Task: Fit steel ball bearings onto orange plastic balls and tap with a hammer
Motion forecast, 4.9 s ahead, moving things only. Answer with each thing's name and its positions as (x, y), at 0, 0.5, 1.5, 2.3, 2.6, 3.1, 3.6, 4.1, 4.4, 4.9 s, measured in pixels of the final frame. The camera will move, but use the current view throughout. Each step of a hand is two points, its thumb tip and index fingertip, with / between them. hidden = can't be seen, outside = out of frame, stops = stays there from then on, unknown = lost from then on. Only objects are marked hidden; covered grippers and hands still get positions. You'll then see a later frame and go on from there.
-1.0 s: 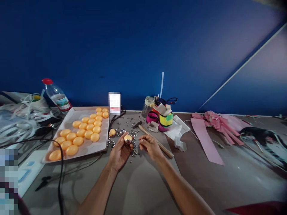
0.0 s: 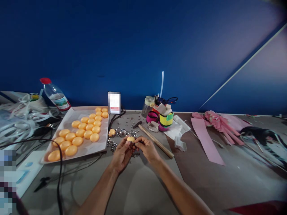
orange ball with steel studs: (130, 141) (131, 141) (132, 141) (126, 139) (125, 140) (122, 140) (124, 140) (127, 140) stops
left hand: (130, 141)/(130, 137) (131, 142)/(131, 138) (131, 142)/(131, 138) (124, 138)/(127, 136) (121, 137)/(128, 136) (118, 136)/(125, 135) (120, 136)/(126, 136) (124, 138)/(129, 135) (123, 138)/(128, 135) (125, 138)/(128, 134)
right hand: (135, 144)/(135, 144) (135, 144)/(136, 145) (137, 141)/(138, 141) (148, 136)/(146, 131) (150, 137)/(148, 133) (138, 141)/(133, 136) (139, 141)/(137, 142) (139, 140)/(138, 141) (140, 140)/(138, 143) (140, 139)/(140, 139)

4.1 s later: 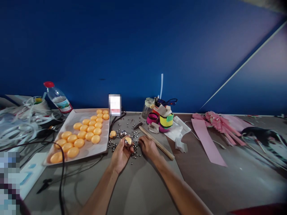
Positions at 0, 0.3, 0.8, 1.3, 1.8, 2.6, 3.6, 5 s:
left hand: (125, 139)/(129, 137) (124, 139)/(129, 137) (126, 140)/(129, 136) (130, 141)/(131, 142) (130, 142)/(132, 142) (130, 142)/(133, 143) (127, 140)/(131, 141) (131, 143)/(131, 138)
right hand: (140, 141)/(139, 142) (140, 141)/(139, 144) (141, 141)/(140, 141) (137, 145)/(137, 146) (136, 145)/(137, 146) (136, 145)/(137, 147) (142, 144)/(138, 142) (139, 143)/(138, 143)

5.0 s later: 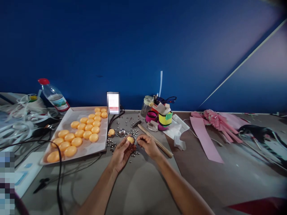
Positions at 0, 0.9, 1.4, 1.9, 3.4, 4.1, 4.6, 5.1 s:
orange ball with steel studs: (130, 141) (131, 142) (128, 139) (125, 140) (119, 138) (126, 139) (125, 140) (129, 138)
left hand: (130, 141)/(130, 136) (132, 143)/(131, 137) (127, 139)/(128, 136) (121, 137)/(127, 140) (115, 135)/(119, 133) (123, 137)/(127, 135) (122, 138)/(127, 136) (126, 135)/(130, 133)
right hand: (137, 141)/(137, 142) (136, 143)/(138, 143) (141, 137)/(139, 136) (149, 137)/(148, 134) (149, 134)/(148, 131) (144, 136)/(140, 129) (138, 133)/(136, 133) (138, 131)/(136, 134)

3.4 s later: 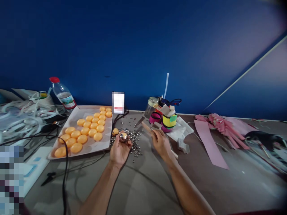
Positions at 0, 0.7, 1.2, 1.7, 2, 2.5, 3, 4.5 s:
orange ball with steel studs: (124, 137) (130, 139) (130, 139) (134, 137) (135, 132) (133, 131) stops
left hand: (120, 134)/(124, 132) (127, 137)/(131, 135) (127, 137)/(131, 135) (131, 135)/(135, 133) (132, 130)/(135, 128) (130, 130)/(134, 128) (130, 130)/(133, 131) (127, 129)/(134, 130)
right hand: (153, 135)/(151, 132) (147, 137)/(144, 130) (141, 133)/(139, 134) (142, 132)/(139, 134) (143, 132)/(142, 133) (142, 128)/(143, 130) (138, 131)/(139, 133) (140, 134)/(138, 133)

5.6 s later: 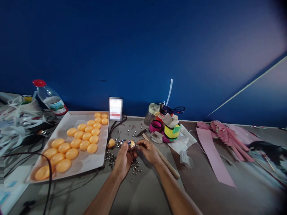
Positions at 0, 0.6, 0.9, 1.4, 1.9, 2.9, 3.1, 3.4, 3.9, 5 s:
left hand: (128, 142)/(133, 143) (129, 143)/(131, 142) (131, 145)/(132, 142) (131, 146)/(132, 143) (131, 146)/(131, 143) (125, 142)/(130, 139) stops

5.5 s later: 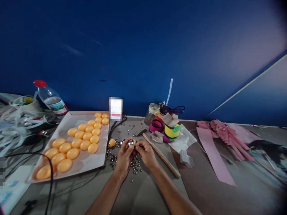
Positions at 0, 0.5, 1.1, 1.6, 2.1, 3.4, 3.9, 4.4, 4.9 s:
orange ball with steel studs: (132, 143) (131, 142) (127, 142) (126, 143) (123, 143) (122, 142) (125, 143) (128, 144) (129, 144)
small wooden-handled hammer: (159, 152) (159, 152) (159, 152) (160, 151) (153, 148) (153, 149) (160, 151) stops
left hand: (133, 145)/(131, 138) (131, 143)/(130, 136) (123, 140)/(128, 139) (120, 140)/(129, 141) (118, 139)/(127, 141) (117, 138)/(126, 142) (120, 139)/(128, 141) (124, 140)/(131, 139) (125, 141)/(131, 139)
right hand: (136, 147)/(137, 147) (140, 142)/(139, 144) (148, 141)/(146, 135) (151, 142)/(148, 137) (145, 143)/(142, 137) (144, 142)/(141, 139) (150, 141)/(148, 136) (147, 143)/(145, 141) (146, 144)/(142, 144)

